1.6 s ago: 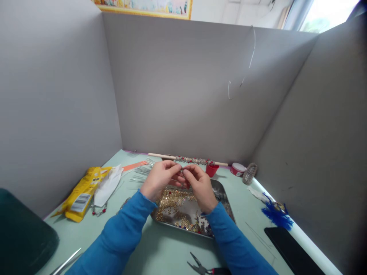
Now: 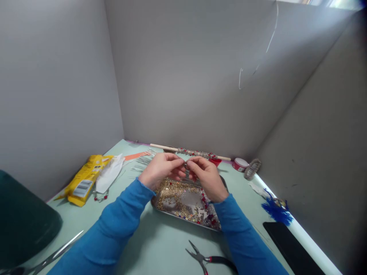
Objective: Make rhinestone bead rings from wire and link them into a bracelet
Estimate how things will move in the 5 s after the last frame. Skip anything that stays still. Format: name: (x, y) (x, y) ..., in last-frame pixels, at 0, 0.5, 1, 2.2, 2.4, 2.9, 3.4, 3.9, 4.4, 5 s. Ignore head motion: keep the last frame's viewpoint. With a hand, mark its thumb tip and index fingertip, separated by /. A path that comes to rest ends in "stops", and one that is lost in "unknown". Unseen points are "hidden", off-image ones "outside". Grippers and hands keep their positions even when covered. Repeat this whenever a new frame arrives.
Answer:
small black-handled needle-nose pliers: (204, 260) (204, 260) (204, 260) (204, 260) (204, 260) (204, 260) (204, 260) (206, 262) (210, 274) outside
thin wire threaded with beads: (185, 163) (185, 162) (194, 167) (225, 239) (224, 226) (230, 223) (207, 177) (203, 180) stops
left hand: (185, 161)/(185, 165) (186, 161)/(186, 166) (191, 162)/(189, 165) (209, 242)/(202, 252) (226, 214)/(223, 211) (233, 210)/(233, 216) (209, 175)/(213, 179) (206, 179)/(220, 173) (204, 184)/(204, 169) (205, 184)/(210, 179)
right hand: (189, 161)/(187, 163) (189, 161)/(188, 162) (202, 166)/(200, 169) (247, 229)/(246, 238) (232, 236)/(234, 247) (239, 251)/(238, 261) unknown

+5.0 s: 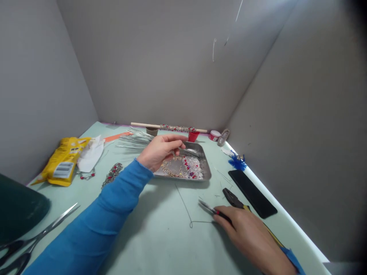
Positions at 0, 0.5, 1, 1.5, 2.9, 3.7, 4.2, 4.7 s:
small black-handled needle-nose pliers: (213, 212) (195, 148) (172, 128) (178, 132) (181, 133) stops
thin wire threaded with beads: (183, 143) (177, 135) (167, 118) (167, 118) (171, 121) (171, 121) (170, 122) (179, 131)
left hand: (184, 143)/(188, 140) (179, 133)/(181, 134) (170, 118)/(171, 120) (168, 120)/(166, 126) (170, 122)/(174, 126) (172, 122)/(175, 125) (170, 123)/(174, 127) (177, 130)/(177, 138)
right hand: (217, 214)/(216, 219) (203, 151)/(192, 147) (173, 129)/(166, 127) (178, 134)/(173, 128) (180, 135)/(175, 133) (181, 133)/(175, 131) (181, 135)/(175, 134) unknown

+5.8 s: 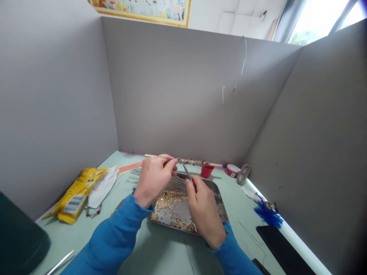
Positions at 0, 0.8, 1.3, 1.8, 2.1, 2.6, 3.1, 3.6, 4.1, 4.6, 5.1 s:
small black-handled needle-nose pliers: (189, 176) (182, 193) (183, 188) (184, 183) (183, 184) (183, 183) (182, 184) (182, 184) (184, 182) stops
thin wire threaded with beads: (178, 160) hidden hidden (167, 158) (173, 160) (176, 161) (176, 162) (178, 163) stops
left hand: (177, 160)/(179, 166) (165, 183)/(167, 185) (168, 178)/(169, 183) (172, 160)/(173, 163) (175, 160)/(175, 162) (176, 161)/(179, 166) (175, 161)/(178, 165) (177, 163)/(180, 168) (179, 163)/(184, 165) stops
right hand: (189, 180)/(185, 183) (186, 202)/(179, 199) (185, 199)/(181, 199) (187, 181)/(179, 190) (187, 180)/(178, 188) (187, 180)/(177, 189) (186, 180)/(176, 188) (185, 181)/(177, 189) (188, 179)/(179, 186) stops

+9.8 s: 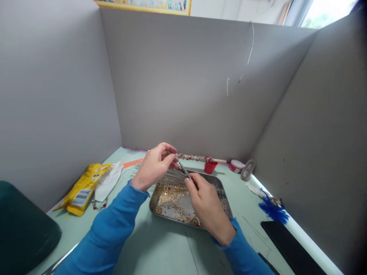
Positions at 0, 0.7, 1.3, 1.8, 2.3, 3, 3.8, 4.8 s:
thin wire threaded with beads: (176, 156) (171, 153) (173, 159) (172, 155) (170, 156) (170, 156) (168, 152) (173, 158)
left hand: (177, 155)/(176, 153) (176, 155)/(176, 152) (172, 158)/(178, 155) (175, 156)/(174, 161) (174, 158)/(173, 163) (175, 158)/(174, 163) (175, 155)/(173, 159) (176, 156)/(177, 159)
right hand: (188, 178)/(184, 182) (187, 179)/(182, 182) (184, 182)/(181, 188) (184, 181)/(181, 184) (182, 184)/(177, 182) (184, 183)/(178, 182) (185, 179)/(177, 187) (185, 179)/(183, 188)

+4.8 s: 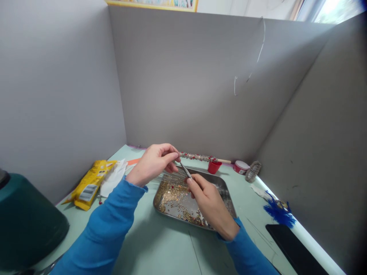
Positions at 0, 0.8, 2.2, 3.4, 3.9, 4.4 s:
small black-handled needle-nose pliers: (188, 173) (188, 177) (188, 178) outside stops
thin wire threaded with beads: (179, 157) (177, 160) (176, 161) (189, 167) (182, 157) (186, 164)
thin bent wire with a loop: (194, 252) (194, 252) (194, 252) outside (204, 193) (187, 170)
left hand: (181, 155)/(182, 158) (178, 158)/(179, 162) (177, 159)/(178, 164) (191, 169)/(191, 171) (187, 159)/(185, 162) (188, 163)/(187, 166)
right hand: (190, 179)/(188, 188) (189, 182)/(184, 179) (190, 181)/(187, 180) outside (212, 183)/(212, 196) (193, 171)/(192, 176)

